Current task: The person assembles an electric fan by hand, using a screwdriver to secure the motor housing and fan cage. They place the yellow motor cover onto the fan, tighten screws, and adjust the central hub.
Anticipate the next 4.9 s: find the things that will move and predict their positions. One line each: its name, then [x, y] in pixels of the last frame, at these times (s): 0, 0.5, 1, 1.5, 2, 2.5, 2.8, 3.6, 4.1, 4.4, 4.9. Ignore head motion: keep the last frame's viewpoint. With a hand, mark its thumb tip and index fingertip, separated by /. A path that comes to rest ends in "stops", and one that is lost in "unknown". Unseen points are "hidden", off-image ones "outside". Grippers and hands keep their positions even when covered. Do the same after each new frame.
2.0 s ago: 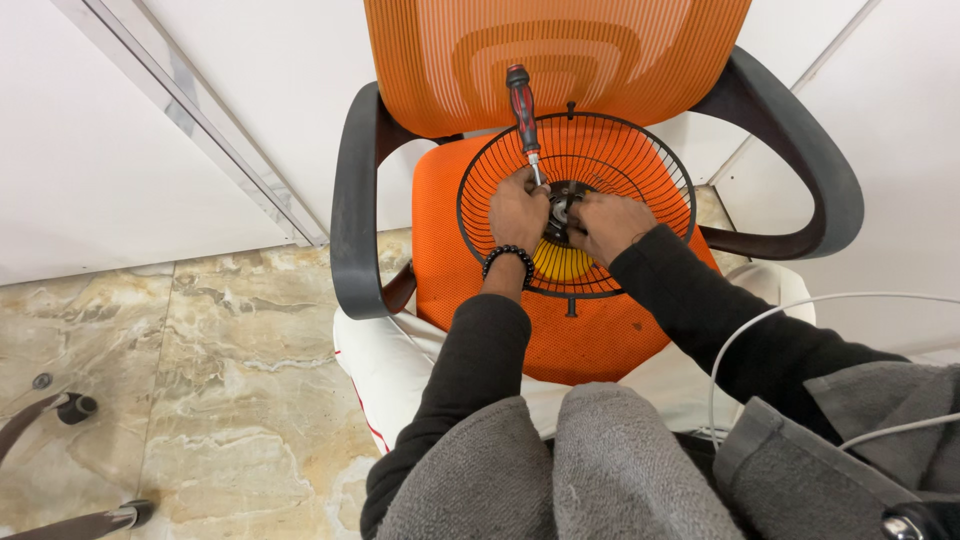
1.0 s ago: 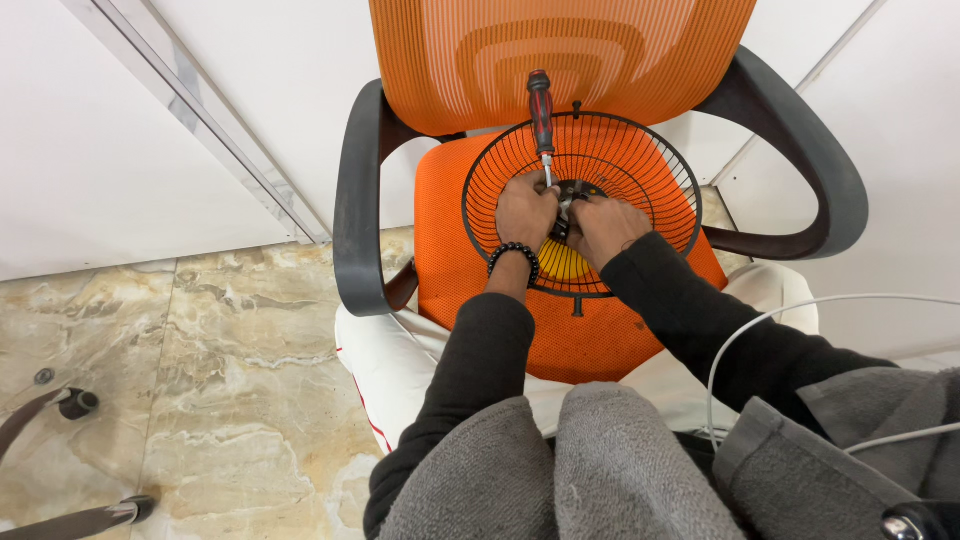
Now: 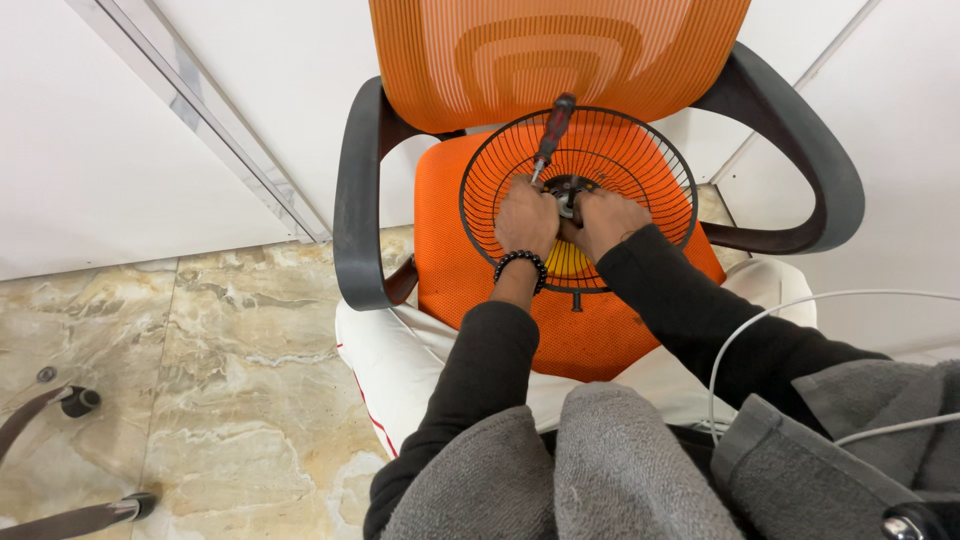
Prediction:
red and black screwdriver: [547, 145] [541, 147] [556, 148] [559, 145] [550, 142] [557, 147] [594, 110] [615, 124] [606, 125] stops
left hand: [538, 190]/[534, 188] [528, 189]/[527, 195] [536, 187]/[540, 196] [539, 184]/[544, 193] [532, 182]/[539, 192] [541, 185]/[546, 191] [567, 170]/[577, 163] [568, 219]/[566, 206] [560, 213]/[575, 199] [573, 210]/[578, 197] [582, 213]/[574, 202]
right hand: [560, 230]/[589, 222] [565, 235]/[589, 232] [562, 233]/[576, 223] [567, 233]/[574, 213] [569, 231]/[585, 221] [564, 236]/[584, 229] [589, 147]/[584, 145] [602, 137]/[597, 140] [596, 135]/[600, 128] [607, 141]/[610, 115] [594, 145]/[595, 122]

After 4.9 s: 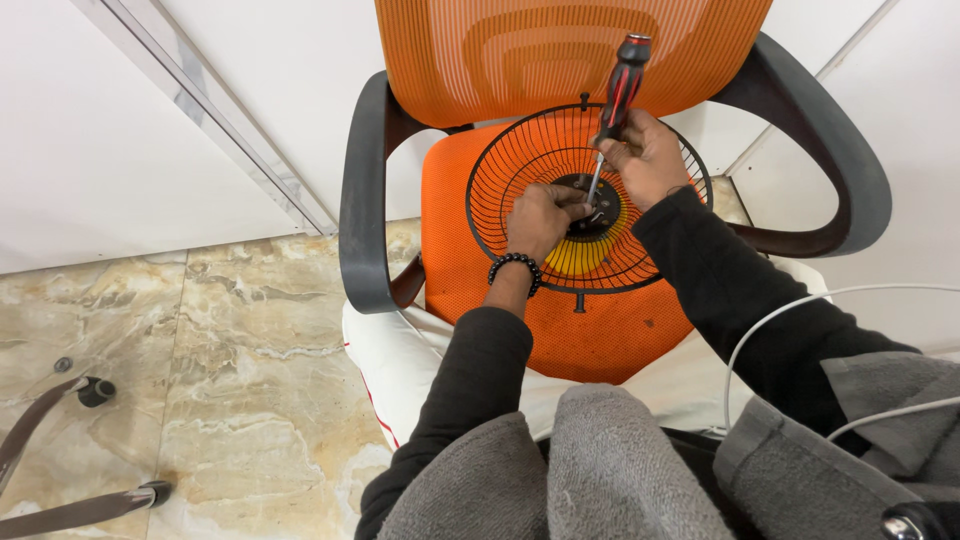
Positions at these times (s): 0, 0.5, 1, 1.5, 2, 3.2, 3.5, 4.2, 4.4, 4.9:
red and black screwdriver: [610, 123] [595, 124] [606, 126] [595, 129] [606, 130] [608, 139] [631, 123] [623, 128] [620, 130] [593, 134]
left hand: [590, 211]/[582, 199] [592, 215]/[581, 205] [594, 218]/[581, 207] [591, 218]/[584, 207] [594, 224]/[581, 212] [591, 237]/[588, 219] [576, 235]/[581, 209] [579, 236]/[587, 209] stops
right hand: [603, 142]/[604, 119] [595, 145]/[599, 113] [596, 145]/[597, 128] [581, 142]/[581, 134] [600, 128]/[592, 118] [601, 132]/[588, 126] [630, 109]/[621, 102] [620, 118]/[611, 112] [615, 122]/[606, 113] [597, 131]/[582, 124]

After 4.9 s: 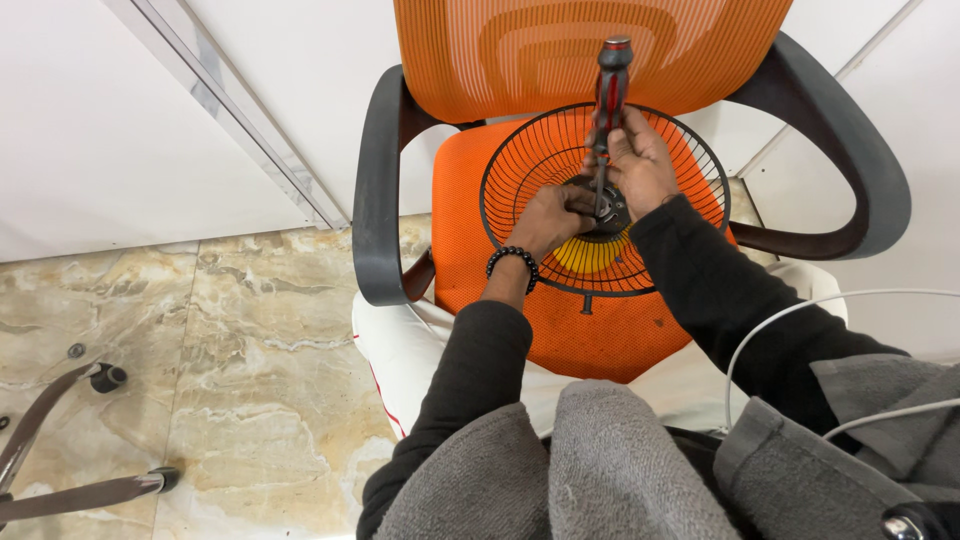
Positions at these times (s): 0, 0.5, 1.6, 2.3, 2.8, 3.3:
right hand: [610, 125]/[594, 117] [613, 111]/[587, 125] [600, 124]/[607, 120] [600, 118]/[598, 118] [611, 111]/[601, 120] [632, 104]/[599, 124]

